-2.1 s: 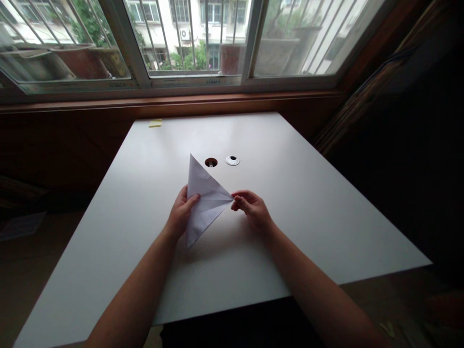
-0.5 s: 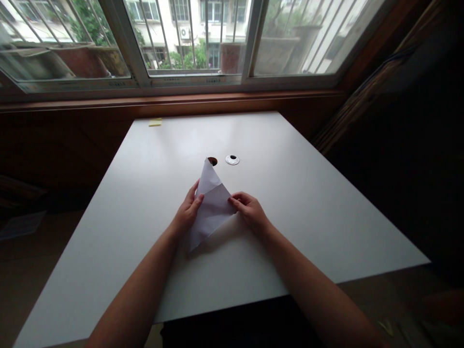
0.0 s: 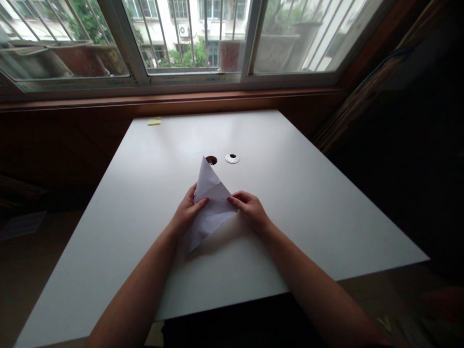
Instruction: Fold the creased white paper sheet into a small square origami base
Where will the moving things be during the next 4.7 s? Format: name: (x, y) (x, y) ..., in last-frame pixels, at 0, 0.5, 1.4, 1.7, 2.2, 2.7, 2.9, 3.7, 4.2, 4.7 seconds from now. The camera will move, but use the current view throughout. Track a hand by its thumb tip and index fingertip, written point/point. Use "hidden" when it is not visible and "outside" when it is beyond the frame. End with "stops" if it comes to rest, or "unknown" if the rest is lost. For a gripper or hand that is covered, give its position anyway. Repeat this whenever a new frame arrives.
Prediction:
folded white paper sheet: (212, 206) (207, 200) (208, 210) (206, 213) (206, 222) (208, 224) (212, 221) (227, 223) (185, 172) (205, 185)
left hand: (208, 198)/(204, 181) (203, 194)/(198, 179) (203, 195)/(205, 190) (197, 192)/(198, 190) (191, 188)/(191, 187) (179, 184)/(181, 183) (178, 183)/(180, 183) (203, 204)/(212, 194) (194, 191)/(194, 191) (208, 198)/(210, 201)
right hand: (231, 199)/(229, 201) (240, 194)/(234, 199) (231, 203)/(232, 209) (229, 207)/(231, 212) (227, 213)/(232, 218) (228, 212)/(232, 216) (230, 208)/(234, 213) (239, 199)/(242, 204) (245, 190)/(240, 202) (231, 199)/(227, 201)

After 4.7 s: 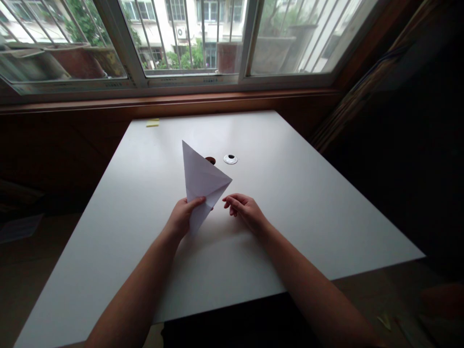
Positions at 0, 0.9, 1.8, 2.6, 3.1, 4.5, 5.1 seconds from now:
folded white paper sheet: (202, 186) (209, 213) (221, 209) (225, 200) (224, 214) (217, 204) (212, 211)
left hand: (206, 199)/(207, 202) (191, 190)/(191, 189) (179, 187)/(178, 184) (194, 201)/(201, 197) (201, 212)/(216, 204) (214, 213)/(214, 197) (203, 203)/(203, 194)
right hand: (228, 199)/(224, 202) (226, 215)/(229, 218) (235, 204)/(237, 208) (248, 201)/(242, 197) (240, 230)/(232, 230) (234, 232)/(224, 226) (243, 224)/(234, 222)

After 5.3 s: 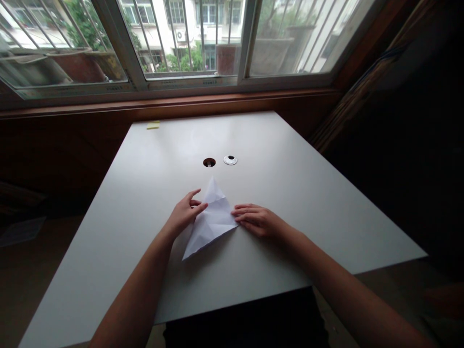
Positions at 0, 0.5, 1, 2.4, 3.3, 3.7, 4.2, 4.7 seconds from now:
folded white paper sheet: (211, 218) (208, 204) (208, 202) (210, 204) (207, 215) (209, 217) (213, 218) (215, 217)
left hand: (206, 205)/(201, 191) (200, 197)/(192, 184) (201, 195)/(196, 189) (206, 199)/(203, 189) (187, 187)/(190, 186) (179, 186)/(183, 185) (186, 188)/(186, 185) (193, 191)/(192, 187)
right hand: (244, 225)/(235, 223) (243, 206)/(236, 197) (231, 197)/(228, 198) (235, 193)/(231, 198) (230, 201)/(229, 207) (231, 201)/(231, 207) stops

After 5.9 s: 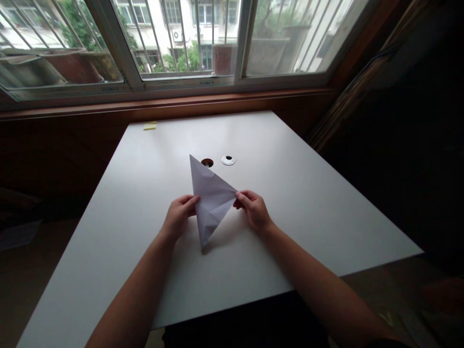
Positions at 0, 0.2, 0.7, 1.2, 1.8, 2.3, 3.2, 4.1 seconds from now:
folded white paper sheet: (210, 199) (207, 197) (200, 201) (213, 243) (213, 245) (212, 236) (221, 221) (242, 200)
left hand: (200, 198)/(201, 201) (193, 194)/(195, 196) (187, 196)/(188, 197) (208, 221)/(207, 227) (207, 223)/(206, 228) (205, 218)/(204, 223) (207, 213)/(205, 221) (205, 210)/(205, 216)
right hand: (238, 194)/(235, 199) (234, 197)/(232, 201) (237, 195)/(234, 197) (215, 214)/(212, 215) (221, 211)/(219, 214) (242, 181)/(244, 185) (227, 188)/(226, 189) (251, 175)/(250, 176)

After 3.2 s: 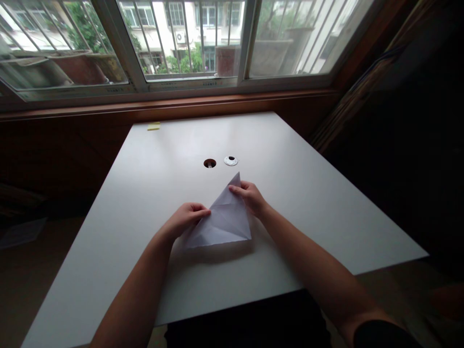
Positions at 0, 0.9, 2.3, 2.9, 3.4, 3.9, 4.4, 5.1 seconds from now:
folded white paper sheet: (225, 219) (246, 200) (228, 195) (226, 198) (223, 192) (219, 188) (229, 206) (234, 195)
left hand: (211, 212)/(208, 219) (209, 208)/(209, 215) (190, 189)/(194, 192) (183, 188)/(185, 189) (185, 188)/(192, 188) (211, 206)/(212, 197) (211, 205)/(210, 192) (206, 199)/(209, 203)
right hand: (231, 187)/(230, 189) (254, 175)/(254, 176) (252, 181)/(250, 183) (250, 185)/(248, 186) (252, 184)/(250, 184) (249, 187)/(248, 187) (249, 193)/(240, 192) (240, 191)/(238, 190)

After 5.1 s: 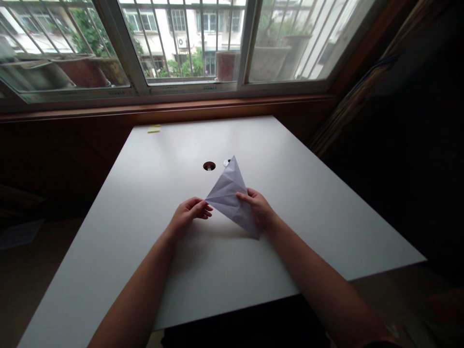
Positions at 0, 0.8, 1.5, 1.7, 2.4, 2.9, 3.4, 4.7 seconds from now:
folded white paper sheet: (233, 198) (232, 198) (241, 195) (227, 211) (214, 202) (220, 204) (221, 204) (234, 221)
left hand: (205, 202)/(208, 207) (204, 201)/(205, 201) (194, 195)/(197, 193) (192, 194)/(200, 196) (196, 196)/(195, 192) (201, 199)/(198, 189) (200, 198)/(197, 189) (213, 213)/(217, 198)
right hand: (238, 194)/(236, 193) (238, 199)/(235, 194) (245, 191)/(241, 187) (240, 197)/(233, 198) (237, 202)/(233, 195) (234, 200)/(237, 207) (235, 200)/(236, 205) (238, 196)/(232, 197)

